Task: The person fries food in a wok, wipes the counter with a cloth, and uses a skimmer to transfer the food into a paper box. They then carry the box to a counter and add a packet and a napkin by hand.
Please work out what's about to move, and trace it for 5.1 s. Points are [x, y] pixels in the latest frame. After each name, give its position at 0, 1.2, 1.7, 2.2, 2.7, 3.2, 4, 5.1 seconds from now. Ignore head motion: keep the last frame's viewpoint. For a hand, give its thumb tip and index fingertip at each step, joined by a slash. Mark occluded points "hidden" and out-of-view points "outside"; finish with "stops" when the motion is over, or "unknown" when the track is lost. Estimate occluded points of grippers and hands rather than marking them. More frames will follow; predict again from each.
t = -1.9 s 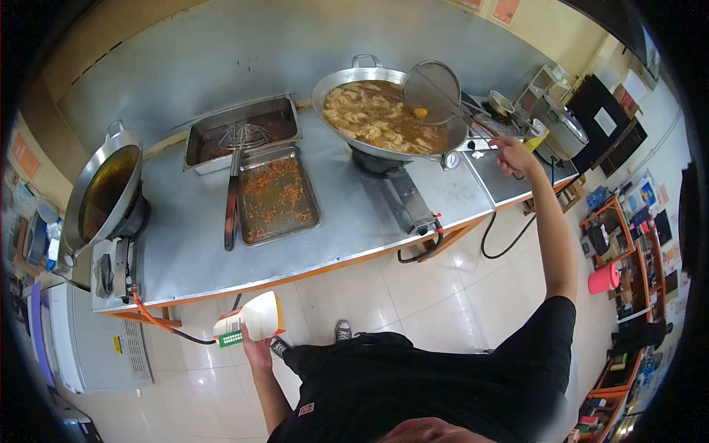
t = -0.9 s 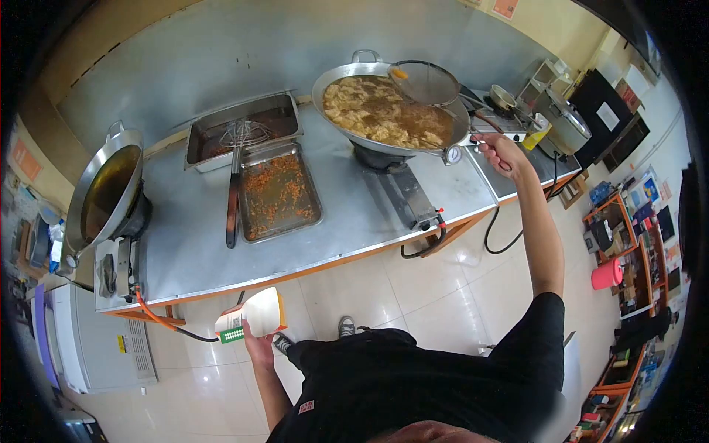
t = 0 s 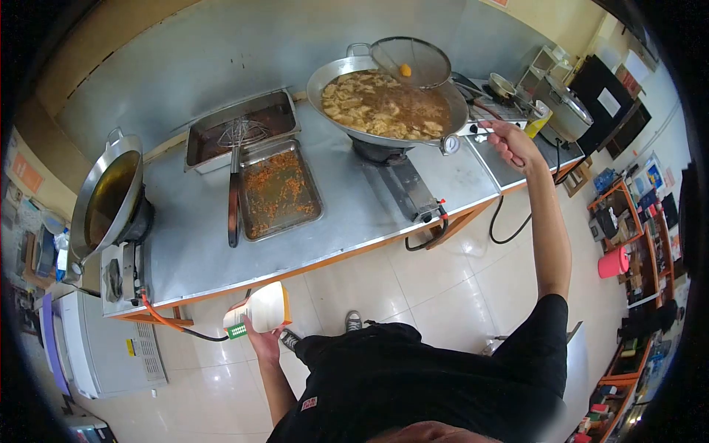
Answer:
round mesh skimmer: [412, 63] [374, 57] [241, 99] [273, 38] [397, 67] [414, 66] [413, 75] [371, 85]
white, orange and green paper box: [258, 311] [240, 202] [234, 156] [201, 189] [192, 265] [211, 281] [210, 299] [212, 309]
golden fried nugget: [405, 70] [375, 58] [237, 102] [214, 183] [198, 258] [218, 274] [217, 290] [216, 300]
left hand: [243, 317]/[257, 306] [237, 203]/[252, 195] [235, 153]/[247, 149] [197, 195]/[211, 184] [185, 274]/[192, 263] [205, 293]/[210, 281] [207, 311]/[209, 297] [207, 321]/[208, 306]
right hand: [495, 127]/[484, 126] [466, 127]/[454, 128] [365, 182]/[358, 173] [389, 134]/[382, 129] [478, 123]/[476, 121] [482, 117]/[478, 117] [482, 123]/[474, 124] [448, 117]/[440, 123]

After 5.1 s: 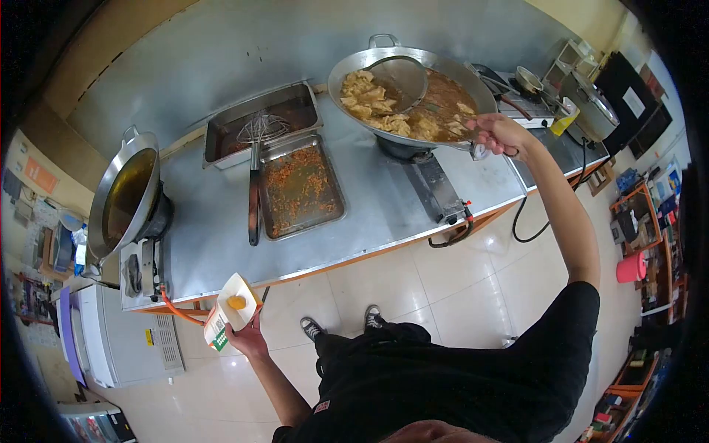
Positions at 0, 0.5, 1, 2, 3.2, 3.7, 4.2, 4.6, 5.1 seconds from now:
round mesh skimmer: [397, 83] [391, 74] [381, 74] [449, 69] [428, 58] [425, 61] [390, 65] [394, 68] [400, 73]
white, orange and green paper box: [232, 311] [233, 309] [232, 313] [240, 296] [231, 251] [227, 247] [224, 246] stops
golden fried nugget: [236, 302] [238, 300] [237, 304] [251, 287] [242, 244] [237, 242] [235, 240] [235, 239] [246, 245]
golden fried nugget: hidden hidden hidden [419, 71] [416, 58] [407, 58] [388, 71] [388, 65] [397, 76]
left hand: [226, 324]/[228, 308] [227, 321]/[230, 305] [227, 326]/[229, 311] [238, 311]/[239, 294] [225, 261]/[232, 251] [220, 258]/[227, 248] [219, 256]/[227, 246] [220, 257]/[229, 247] [228, 248]/[231, 239]
right hand: [479, 121]/[471, 126] [488, 124]/[481, 125] [480, 123]/[474, 127] [529, 141]/[519, 141] [513, 133]/[501, 132] [490, 135]/[480, 133] [483, 139]/[471, 139] [485, 142]/[474, 140] [492, 151]/[484, 145]

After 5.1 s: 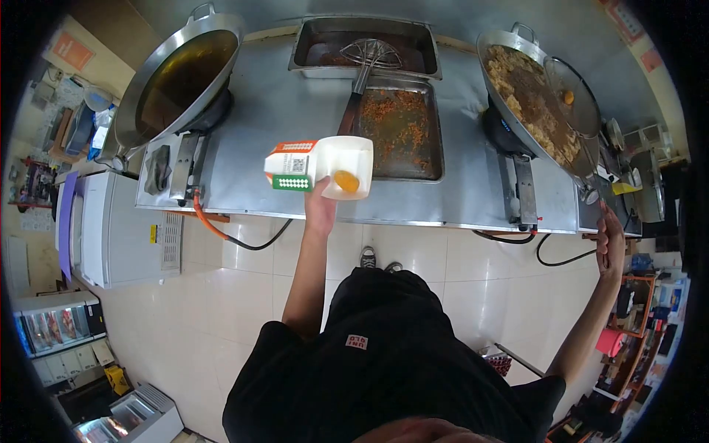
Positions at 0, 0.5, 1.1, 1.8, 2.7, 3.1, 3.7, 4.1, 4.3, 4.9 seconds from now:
round mesh skimmer: [573, 97] [581, 103] [572, 94] [576, 91] [524, 58] [430, 47] [529, 33] [600, 92] [597, 113] [605, 116]
white, orange and green paper box: [319, 167] [333, 170] [334, 174] [330, 165] [329, 141] [348, 103] [334, 142] [310, 171] [315, 178] [319, 195]
golden fried nugget: [346, 181] [351, 186] [350, 189] [346, 182] [364, 157] [382, 108] [355, 143] [327, 182] [331, 191] [332, 207]
golden fried nugget: [568, 97] [578, 103] [573, 98] [572, 91] [526, 67] [405, 92] [371, 138] [343, 183] [346, 194] [347, 211]
left hand: [324, 178]/[325, 166] [351, 187]/[346, 172] [311, 179]/[330, 164] [319, 173]/[331, 160] [322, 145]/[339, 134] [347, 101]/[364, 95] [322, 146]/[336, 134] [294, 180]/[308, 165] [299, 185]/[309, 173] [301, 200]/[311, 188]
right hand: [610, 214]/[604, 202] [617, 221]/[610, 208] [613, 214]/[606, 201] [605, 197]/[598, 187] [593, 205]/[580, 195] [541, 226]/[531, 208] [600, 216]/[591, 198] [632, 216]/[631, 202] [628, 214]/[628, 203] [653, 222]/[647, 214]

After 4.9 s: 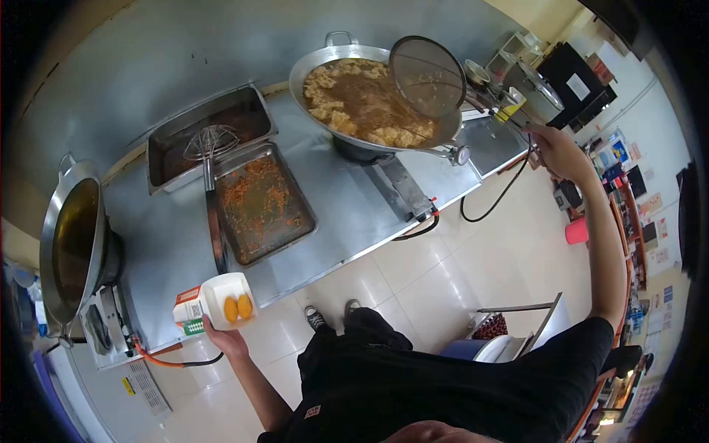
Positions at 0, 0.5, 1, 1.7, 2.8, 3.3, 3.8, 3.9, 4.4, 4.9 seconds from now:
round mesh skimmer: [428, 76] [447, 96] [454, 96] [428, 75] [407, 71] [382, 75] [390, 86] [376, 86] [325, 82] [196, 124]
white, orange and green paper box: [215, 305] [263, 285] [293, 297] [261, 300] [193, 303] [192, 304] [195, 259] [193, 240] [204, 196] [206, 172]
golden fried nugget: [230, 309] [276, 290] [307, 300] [277, 303] [208, 308] [208, 309] [216, 265] [215, 245] [226, 197] [228, 167]
golden fried nugget: [245, 306] [291, 287] [320, 295] [292, 297] [221, 304] [221, 305] [230, 261] [230, 240] [240, 193] [240, 161]
golden fried nugget: hidden hidden [437, 111] [421, 76] [397, 76] [380, 86] [380, 90] [376, 94] [328, 97] [205, 167]
left hand: [202, 317]/[207, 301] [247, 301]/[248, 282] [282, 315]/[277, 295] [249, 320]/[245, 299] [179, 320]/[181, 302] [179, 318]/[183, 299] [184, 267]/[192, 250] [184, 245]/[196, 229] [193, 197]/[207, 187] [196, 174]/[209, 164]
right hand: [539, 138]/[528, 134] [542, 144]/[532, 141] [542, 138]/[532, 139] [521, 139]/[509, 135] [479, 150]/[467, 145] [474, 156]/[463, 150] [469, 164]/[455, 158] [468, 164]/[455, 158] [456, 175]/[441, 172] [387, 232]/[372, 213]

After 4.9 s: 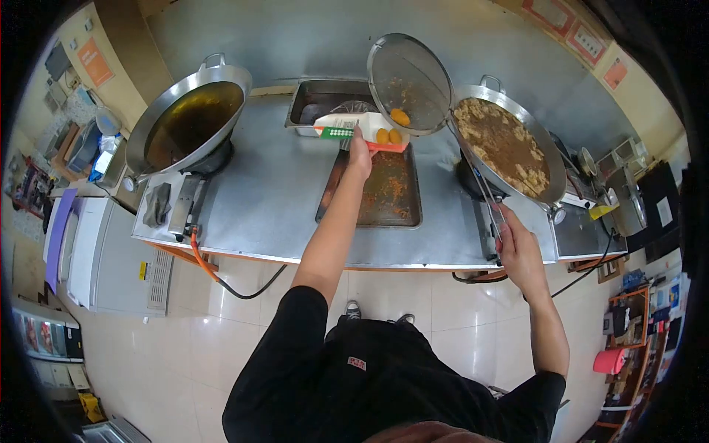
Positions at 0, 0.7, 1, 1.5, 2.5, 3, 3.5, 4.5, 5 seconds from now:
round mesh skimmer: [410, 84] [354, 108] [367, 82] [497, 68] [543, 124] [564, 136] [591, 184] [607, 145] [583, 152]
white, orange and green paper box: [362, 130] [346, 140] [336, 149] [289, 198] [300, 234] [370, 257] [497, 301] [562, 238] [569, 243]
golden fried nugget: [382, 136] [354, 141] [346, 152] [297, 208] [327, 228] [440, 271] [558, 325] [592, 269] [599, 253]
golden fried nugget: [394, 136] [368, 140] [358, 145] [305, 201] [334, 214] [452, 258] [566, 320] [595, 264] [601, 248]
golden fried nugget: [400, 116] [371, 128] [345, 146] [293, 200] [321, 216] [436, 255] [561, 314] [591, 262] [597, 247]
left hand: [355, 126]/[367, 126] [340, 141]/[352, 138] [324, 153]/[337, 145] [276, 198]/[285, 192] [287, 238]/[296, 230] [363, 261]/[367, 253] [500, 302]/[502, 297] [571, 238]/[565, 236] [572, 253]/[567, 257]
right hand: [507, 225]/[500, 209] [474, 242]/[469, 225] [461, 237]/[458, 218] [540, 206]/[533, 191] [585, 216]/[580, 206] [597, 220]/[595, 211] [615, 240]/[610, 229] [621, 192]/[616, 185] [600, 181]/[596, 176]

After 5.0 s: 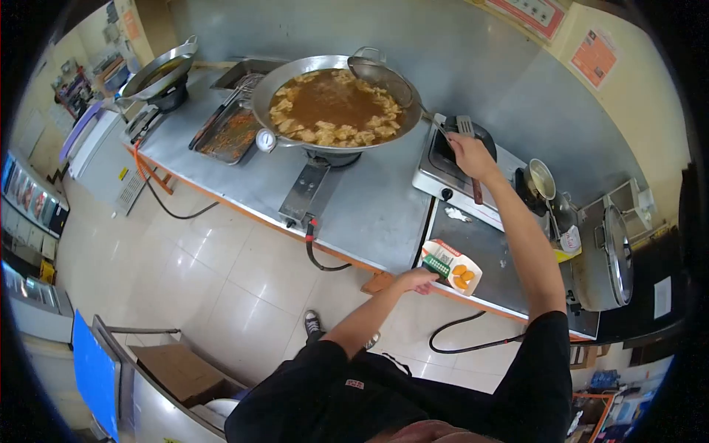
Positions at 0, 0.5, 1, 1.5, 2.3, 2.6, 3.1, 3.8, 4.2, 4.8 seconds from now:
round mesh skimmer: [381, 81] [374, 76] [331, 121] [313, 114] [260, 103] [326, 61] [308, 69] [327, 87] [283, 107] [284, 89]
golden fried nugget: [460, 282] [447, 295] hidden hidden hidden hidden hidden hidden hidden hidden
golden fried nugget: [468, 276] [455, 287] hidden hidden hidden hidden hidden hidden hidden hidden
golden fried nugget: [459, 270] [446, 282] hidden hidden hidden hidden hidden hidden hidden hidden
left hand: [437, 277]/[433, 282] [260, 349]/[266, 347] [256, 366]/[261, 365] [233, 366]/[238, 364] [249, 383]/[254, 381] [241, 380]/[245, 377] [237, 356]/[243, 356] [200, 345]/[206, 345] [191, 342]/[197, 340] [197, 354]/[204, 353]
right hand: [455, 141]/[451, 135] [474, 156]/[469, 146] [387, 151]/[382, 158] [375, 146]/[369, 148] [362, 152]/[363, 138] [405, 117]/[405, 107] [395, 121]/[391, 110] [366, 137]/[366, 136] [324, 117]/[320, 120] [330, 106]/[327, 113]

